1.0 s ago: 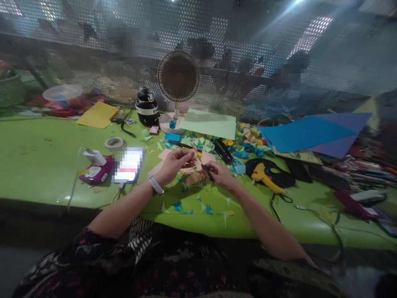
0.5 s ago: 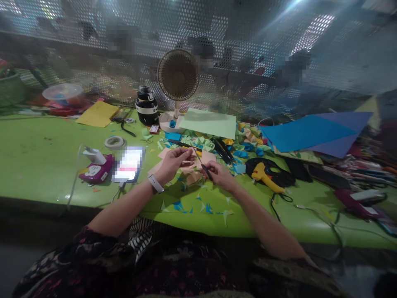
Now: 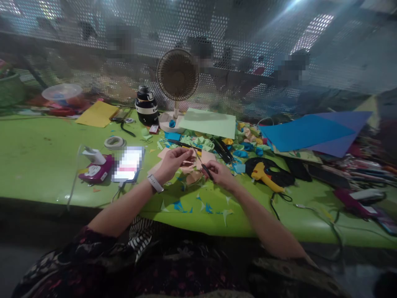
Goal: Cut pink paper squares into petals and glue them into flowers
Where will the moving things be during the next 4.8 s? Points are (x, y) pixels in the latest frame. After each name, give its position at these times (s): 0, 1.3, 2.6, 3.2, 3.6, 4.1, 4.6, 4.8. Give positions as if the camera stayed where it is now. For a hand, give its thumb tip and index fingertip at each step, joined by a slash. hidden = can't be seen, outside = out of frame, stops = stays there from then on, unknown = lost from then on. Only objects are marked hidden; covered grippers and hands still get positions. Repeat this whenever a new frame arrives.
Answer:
black-handled scissors: (204, 167) (205, 168) (226, 154) (223, 152) stops
stack of pink paper petals: (191, 156) (192, 155) (190, 155) (198, 157) (203, 162) (195, 163) (194, 159) (199, 162)
left hand: (193, 151)/(191, 154) (193, 151)/(192, 154) (188, 150)/(188, 151) (197, 160)/(200, 149) (201, 164)/(206, 154) (197, 163)/(197, 160) (196, 158)/(196, 155) (203, 164)/(203, 163)
right hand: (198, 170)/(206, 173) (198, 171)/(206, 173) (226, 157)/(230, 158) (211, 159)/(210, 159) (204, 164)/(204, 166) (212, 180)/(214, 182) (206, 161)/(210, 164) (208, 158)/(212, 162)

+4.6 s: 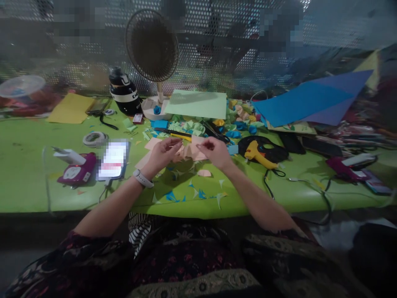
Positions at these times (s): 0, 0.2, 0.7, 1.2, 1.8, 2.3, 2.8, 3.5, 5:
stack of pink paper petals: (182, 147) (187, 149) (190, 151) (189, 152) (185, 152) (188, 150) stops
single pink paper petal: (205, 173) (205, 173) (205, 173) (205, 173) (197, 155) hidden hidden hidden hidden
left hand: (183, 145)/(184, 142) (190, 151)/(192, 150) (187, 148)/(187, 151) (188, 150)/(185, 153) (186, 147)/(184, 150) (185, 148)/(188, 150) (187, 150)/(189, 148) (186, 148)/(188, 146) (185, 146)/(186, 150)
right hand: (195, 147)/(200, 150) (196, 144)/(201, 147) (193, 148)/(198, 150) (193, 152)/(201, 156) (196, 153)/(202, 158) (189, 147)/(195, 150) (189, 147)/(194, 151) (188, 145)/(195, 149) (189, 145)/(191, 142)

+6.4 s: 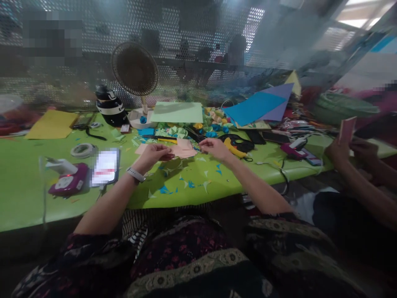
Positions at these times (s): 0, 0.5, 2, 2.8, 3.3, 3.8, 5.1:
black stapler: (197, 133) (198, 135) (198, 132) (206, 133) (208, 133) (207, 128) (200, 162)
right hand: (199, 147)/(199, 145) (196, 132)/(201, 136) (195, 134)/(200, 135) (199, 126)/(207, 123) (202, 134)/(207, 130) (205, 129)/(208, 129) (202, 167)/(202, 162)

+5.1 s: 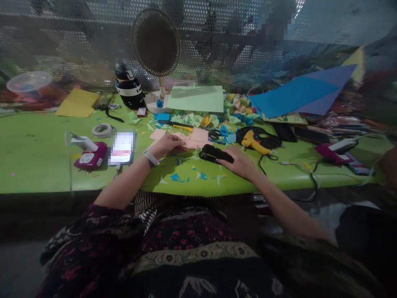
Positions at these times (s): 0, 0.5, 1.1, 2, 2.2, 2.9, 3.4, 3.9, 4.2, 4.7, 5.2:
stack of pink paper petals: (185, 142) (190, 144) (186, 140) (198, 157) stops
left hand: (187, 144)/(185, 146) (192, 142)/(189, 144) (187, 137)/(184, 139) (198, 155)/(196, 156) stops
right hand: (217, 160)/(218, 154) (216, 158)/(215, 152) (213, 160)/(211, 153) (208, 139)/(206, 142) (191, 133)/(195, 141) (187, 138)/(192, 143) stops

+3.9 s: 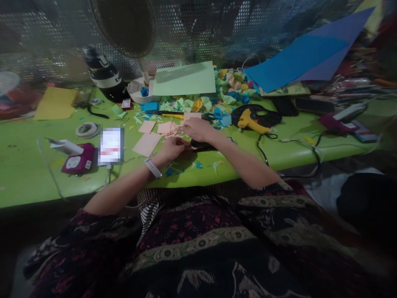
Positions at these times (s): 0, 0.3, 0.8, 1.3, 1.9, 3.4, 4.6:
stack of pink paper petals: (191, 147) (192, 147) (192, 146) (191, 146) (190, 148) (190, 121) (234, 160)
left hand: (191, 144)/(190, 147) (191, 145)/(190, 147) (191, 144)/(190, 147) (191, 145)/(189, 147) (192, 145)/(189, 147) (192, 117)/(194, 114) (224, 174)/(232, 165)
right hand: (179, 127)/(185, 132) (178, 127)/(187, 133) (179, 127)/(186, 133) (179, 128)/(185, 132) (178, 128)/(184, 132) (181, 127)/(183, 129) (197, 121)/(197, 118)

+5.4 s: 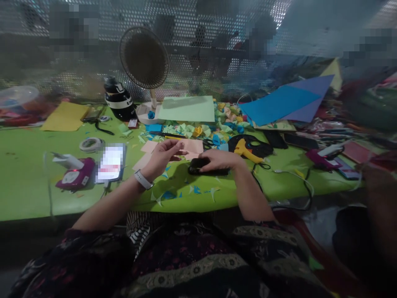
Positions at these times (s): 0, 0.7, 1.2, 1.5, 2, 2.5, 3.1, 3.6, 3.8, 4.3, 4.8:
stack of pink paper petals: (182, 148) (181, 148) (183, 148) (185, 140) (186, 149) stops
black stapler: (208, 166) (220, 125) (219, 129) (215, 129) stops
right hand: (200, 171)/(200, 167) (214, 128)/(211, 124) (207, 125)/(207, 120) (186, 136)/(189, 143) (188, 147)/(189, 150) (185, 154)/(183, 150) (185, 154)/(183, 152) stops

